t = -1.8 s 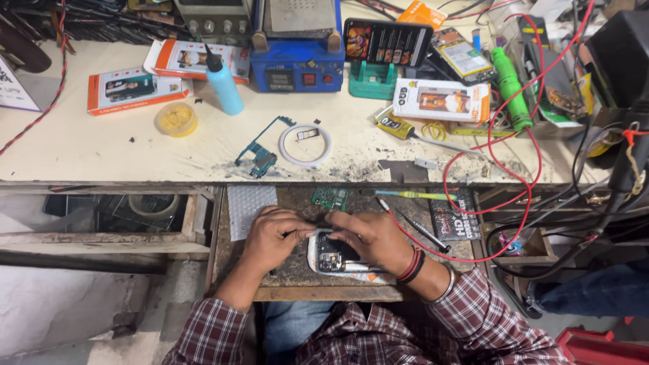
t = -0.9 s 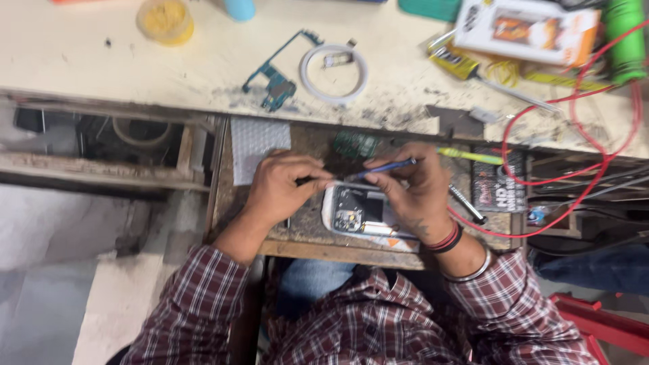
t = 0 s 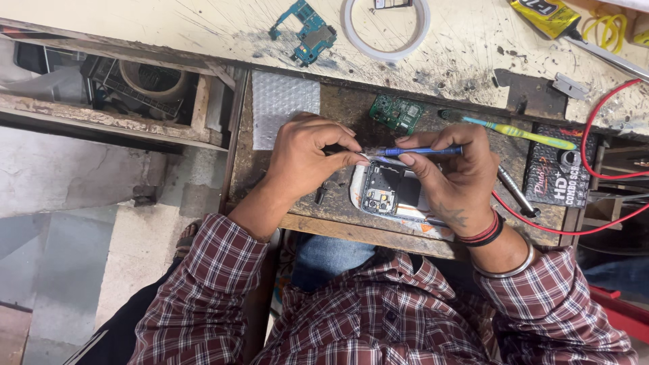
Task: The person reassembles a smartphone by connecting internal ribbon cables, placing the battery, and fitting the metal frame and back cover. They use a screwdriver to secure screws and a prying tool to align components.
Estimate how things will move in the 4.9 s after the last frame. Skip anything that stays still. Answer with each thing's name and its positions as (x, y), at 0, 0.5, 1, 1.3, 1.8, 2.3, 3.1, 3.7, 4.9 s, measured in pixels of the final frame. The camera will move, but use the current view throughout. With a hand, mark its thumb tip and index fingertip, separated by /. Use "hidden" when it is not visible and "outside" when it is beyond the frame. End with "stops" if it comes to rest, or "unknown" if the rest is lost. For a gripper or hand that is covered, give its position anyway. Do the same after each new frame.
blue precision screwdriver: (416, 151) (417, 150) (417, 153) (417, 152) (417, 152) (413, 157) (437, 152) (420, 157) (397, 157)
left hand: (366, 163)/(355, 146) (365, 158)/(357, 145) (364, 161)/(354, 147) (365, 161)/(354, 147) (365, 158)/(354, 145) (365, 159)/(355, 146) (364, 151)/(367, 147) (370, 175)/(368, 169) (371, 179)/(370, 171)
right hand: (408, 154)/(439, 144) (411, 153)/(442, 144) (409, 155)/(440, 147) (408, 155)/(440, 147) (409, 153)/(440, 145) (404, 158)/(432, 153) (418, 154)/(459, 132) (402, 161)/(431, 138) (391, 163)/(393, 130)

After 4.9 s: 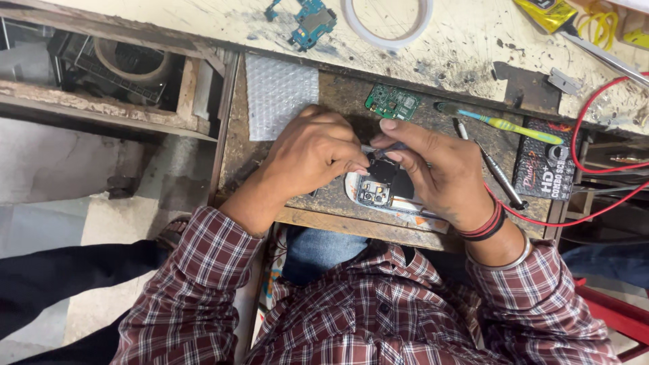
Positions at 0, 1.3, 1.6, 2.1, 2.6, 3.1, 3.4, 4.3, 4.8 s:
blue precision screwdriver: (391, 149) (402, 134) (404, 131) (400, 131) (394, 132) hidden hidden (394, 145) (386, 148)
left hand: (364, 171)/(363, 163) (363, 158)/(359, 150) (354, 135)/(350, 126) (341, 4)/(329, 1) outside (362, 85)/(363, 69) (353, 107)/(348, 97) (368, 116)/(362, 107) (369, 125)/(363, 114)
right hand: (385, 155)/(388, 121) (385, 140)/(402, 102) (384, 141)/(401, 102) (381, 141)/(396, 104) (376, 146)/(389, 105) (368, 155)/(370, 121) (377, 156)/(380, 121) (374, 155)/(383, 127) (381, 158)/(390, 123)

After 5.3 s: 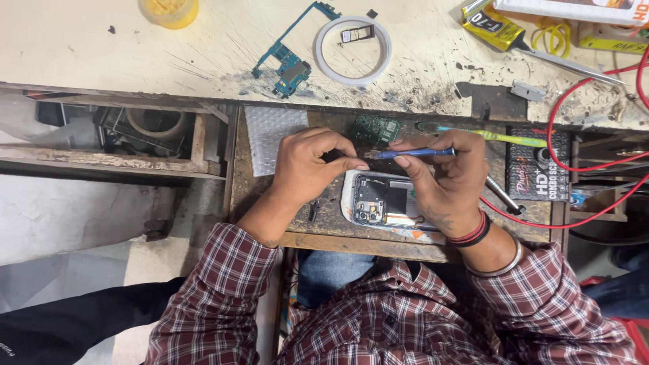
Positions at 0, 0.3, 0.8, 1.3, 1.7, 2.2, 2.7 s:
blue precision screwdriver: (414, 153) (405, 155) (401, 162) (444, 155) (416, 195) (391, 210) (388, 215)
left hand: (364, 163)/(348, 154) (364, 164)/(347, 155) (367, 165)/(351, 156) (373, 180)/(369, 144) (377, 202)/(372, 165) stops
right hand: (404, 157)/(437, 143) (398, 159)/(430, 144) (394, 164)/(425, 155) (423, 158)/(467, 140) (408, 203)/(422, 164) (387, 226)/(391, 196) (386, 230)/(389, 202)

